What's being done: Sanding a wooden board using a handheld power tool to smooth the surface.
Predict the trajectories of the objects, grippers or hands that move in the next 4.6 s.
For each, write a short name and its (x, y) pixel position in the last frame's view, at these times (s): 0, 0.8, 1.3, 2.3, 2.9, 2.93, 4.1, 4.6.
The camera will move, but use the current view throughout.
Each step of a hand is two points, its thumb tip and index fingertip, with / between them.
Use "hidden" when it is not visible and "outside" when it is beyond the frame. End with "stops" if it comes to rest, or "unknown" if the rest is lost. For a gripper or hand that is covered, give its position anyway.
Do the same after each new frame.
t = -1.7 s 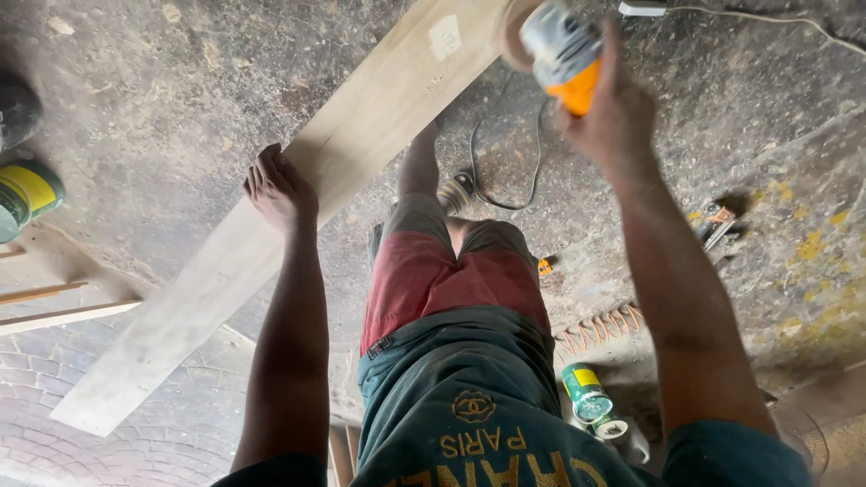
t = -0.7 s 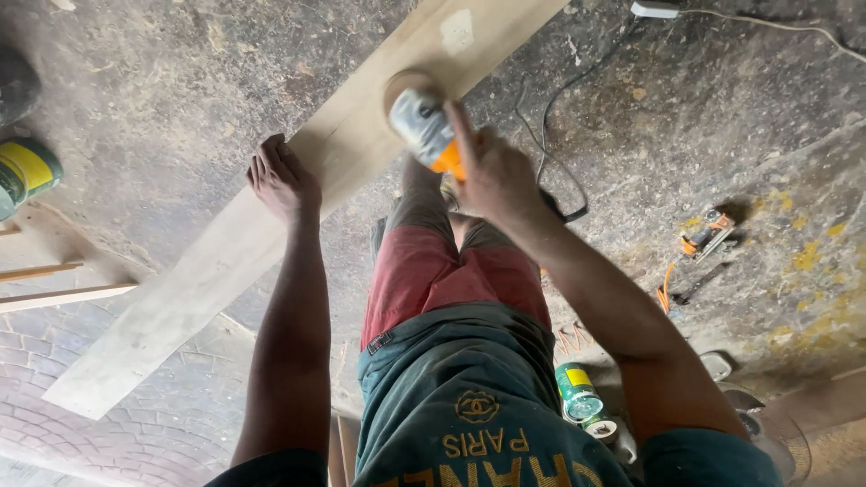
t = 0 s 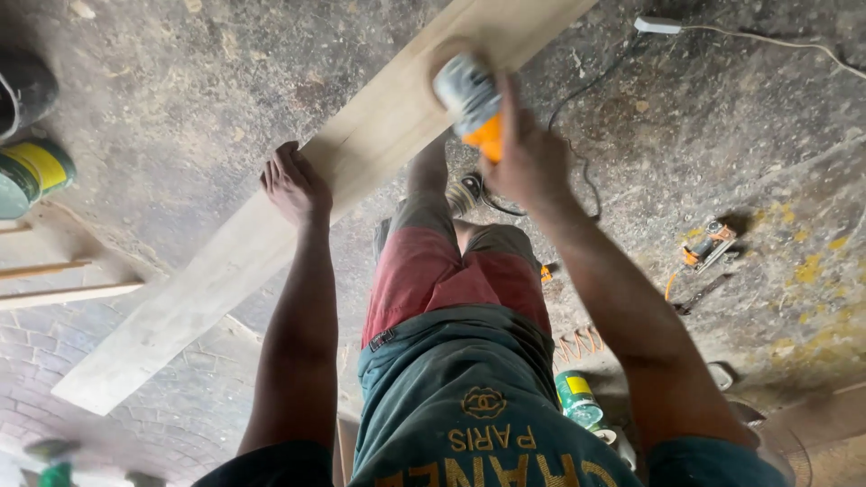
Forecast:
orange and silver angle grinder with sanding disc: (472, 104) (539, 45) (410, 124) (376, 137) (465, 56) (459, 57) (439, 78) (452, 117)
left hand: (293, 153)/(298, 148) (293, 153)/(300, 145) (291, 153)/(300, 146) (285, 158)/(293, 151) (272, 170)/(273, 147) (270, 170)/(271, 147) (274, 179)/(257, 149) (294, 164)/(277, 141)
right hand: (485, 149)/(509, 68) (541, 96)/(583, 4) (439, 159)/(437, 87) (414, 167)/(395, 102) (472, 112)/(497, 26) (467, 116)/(491, 30) (456, 123)/(468, 44) (480, 162)/(477, 86)

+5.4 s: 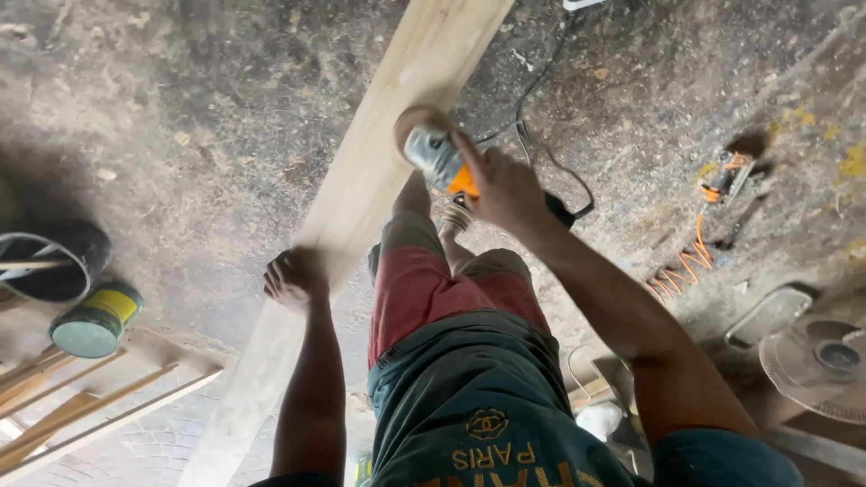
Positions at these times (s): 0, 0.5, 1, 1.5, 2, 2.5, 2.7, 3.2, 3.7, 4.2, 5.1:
orange and silver angle grinder with sanding disc: (440, 158) (566, 7) (521, 60) (477, 111) outside (488, 43) (442, 101) outside (448, 60) outside outside
long pale wooden board: (325, 243) (338, 242) (339, 237) (366, 179) (366, 178) (366, 180) (367, 181) (372, 186) (369, 179) (369, 180) (375, 176)
left hand: (288, 257)/(292, 252) (293, 265)/(293, 264) (296, 257)/(297, 256) (332, 171)/(337, 174) (330, 168)/(335, 169) (332, 170)/(335, 173) (332, 170)/(336, 173) (337, 177)/(337, 177) (333, 173)/(335, 174) (335, 174)/(338, 174) (338, 173)/(342, 175)
right hand: (473, 187)/(452, 132) (566, 52)/outside unknown

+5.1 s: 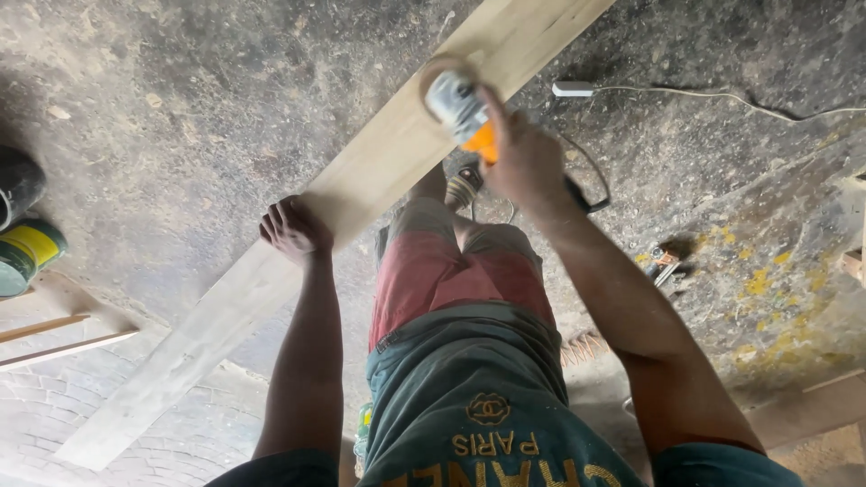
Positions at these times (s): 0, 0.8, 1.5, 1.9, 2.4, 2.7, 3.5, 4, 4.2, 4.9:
orange and silver angle grinder with sanding disc: (461, 112) (396, 148) (455, 93) (340, 195) (392, 153) (392, 148) (483, 69) (630, 1) (529, 38) (604, 48)
long pale wooden board: (327, 214) (326, 211) (325, 216) (319, 227) (315, 227) (315, 226) (333, 211) (340, 202) (348, 191) (365, 188)
left hand: (291, 204)/(296, 205) (291, 203)/(296, 201) (288, 212)/(285, 198) (280, 224)/(267, 199) (275, 232)/(256, 206) (278, 234)/(260, 205) (295, 203)/(293, 193) (291, 211)/(291, 208) (307, 186)/(311, 188) (401, 120)/(379, 98)
right hand: (486, 157)/(479, 87) (430, 185)/(409, 124) (473, 148)/(474, 72) (376, 216)/(343, 174) (415, 187)/(405, 130) (411, 182)/(410, 128) (498, 120)/(509, 34) (619, 21)/outside (526, 98)/(564, 12) (600, 99)/(648, 17)

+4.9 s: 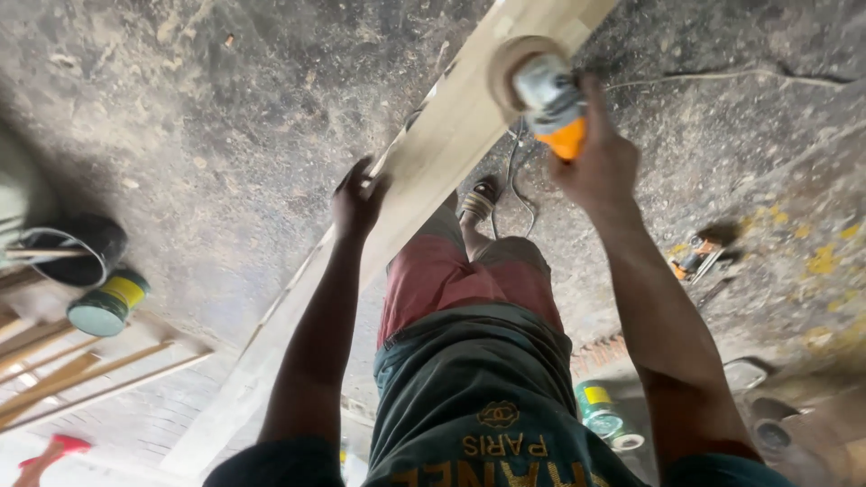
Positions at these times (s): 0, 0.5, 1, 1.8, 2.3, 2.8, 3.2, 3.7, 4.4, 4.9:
orange and silver angle grinder with sanding disc: (552, 106) (528, 118) (372, 225) (390, 199) (382, 205) (394, 196) (480, 96) (610, 6) (403, 175) (525, 38)
long pale wooden board: (365, 239) (360, 242) (346, 262) (350, 255) (351, 254) (353, 250) (360, 244) (360, 247) (349, 253) (355, 250)
left hand: (389, 176)/(368, 158) (343, 233)/(302, 221) (316, 287)/(285, 302) (352, 290)/(285, 302) (355, 292)/(281, 304) (353, 292)/(279, 307) (352, 287)/(276, 313) (350, 292)/(277, 314) (352, 296)/(280, 305) (345, 293)/(276, 310)
right hand: (558, 149)/(585, 77) (536, 163)/(559, 90) (412, 244)/(362, 230) (427, 223)/(383, 197) (417, 230)/(368, 206) (433, 220)/(381, 198) (497, 138)/(484, 82) (600, 25)/outside (432, 186)/(391, 174) (535, 82)/(533, 14)

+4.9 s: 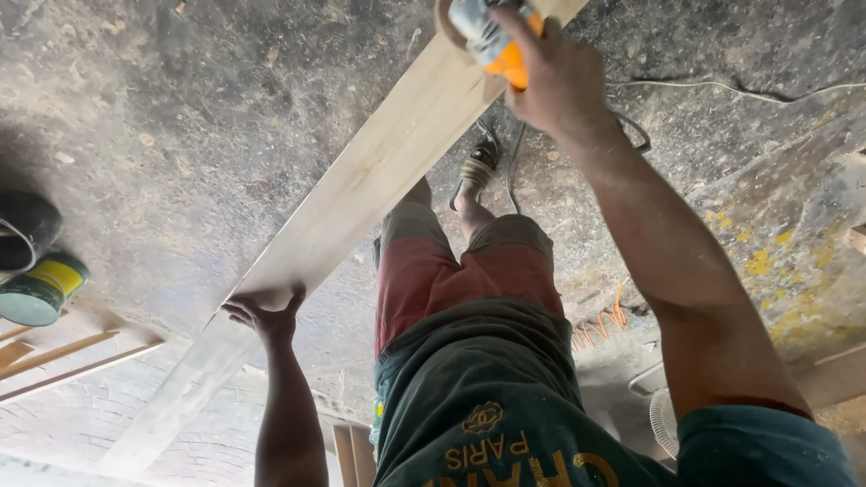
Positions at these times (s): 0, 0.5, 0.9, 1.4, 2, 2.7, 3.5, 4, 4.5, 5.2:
orange and silver angle grinder with sanding disc: (492, 35) (600, 33) (705, 30) (508, 117) outside (527, 99) (524, 103) outside outside outside
long pale wooden board: (315, 242) (316, 233) (361, 184) (373, 182) (376, 172) (367, 184) (368, 181) (375, 168) (378, 160) (420, 118)
left hand: (302, 287)/(227, 303) (312, 281)/(231, 287) (436, 167)/(359, 112) (426, 172)/(363, 102) (431, 171)/(365, 109) (436, 172)/(363, 114) (429, 175)/(363, 101) (432, 172)/(363, 115) (433, 173)/(363, 110) (479, 134)/(407, 54)

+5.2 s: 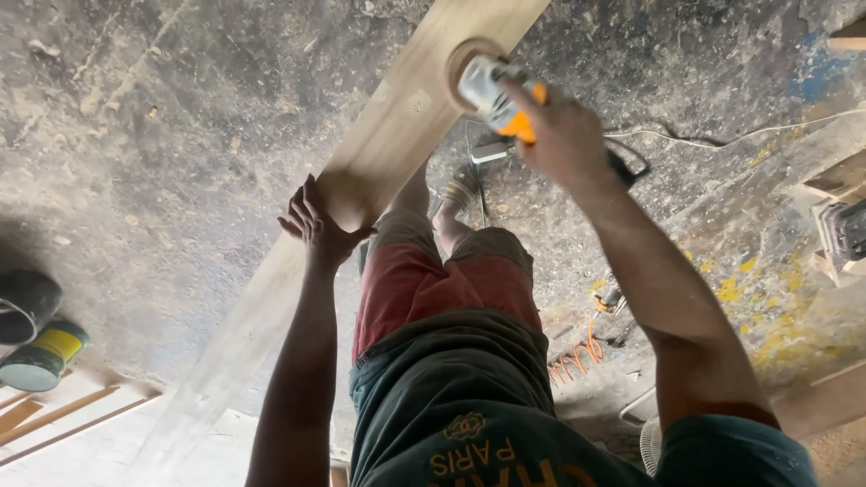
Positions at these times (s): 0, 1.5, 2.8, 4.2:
orange and silver angle grinder with sanding disc: (499, 97) (608, 7) (454, 64) (358, 155)
left hand: (380, 231)/(305, 177) (382, 228)/(307, 178) (362, 229)/(308, 190) (352, 228)/(312, 196)
right hand: (513, 142)/(502, 77) (591, 30)/outside (475, 116)/(451, 45) (395, 174)/(348, 147)

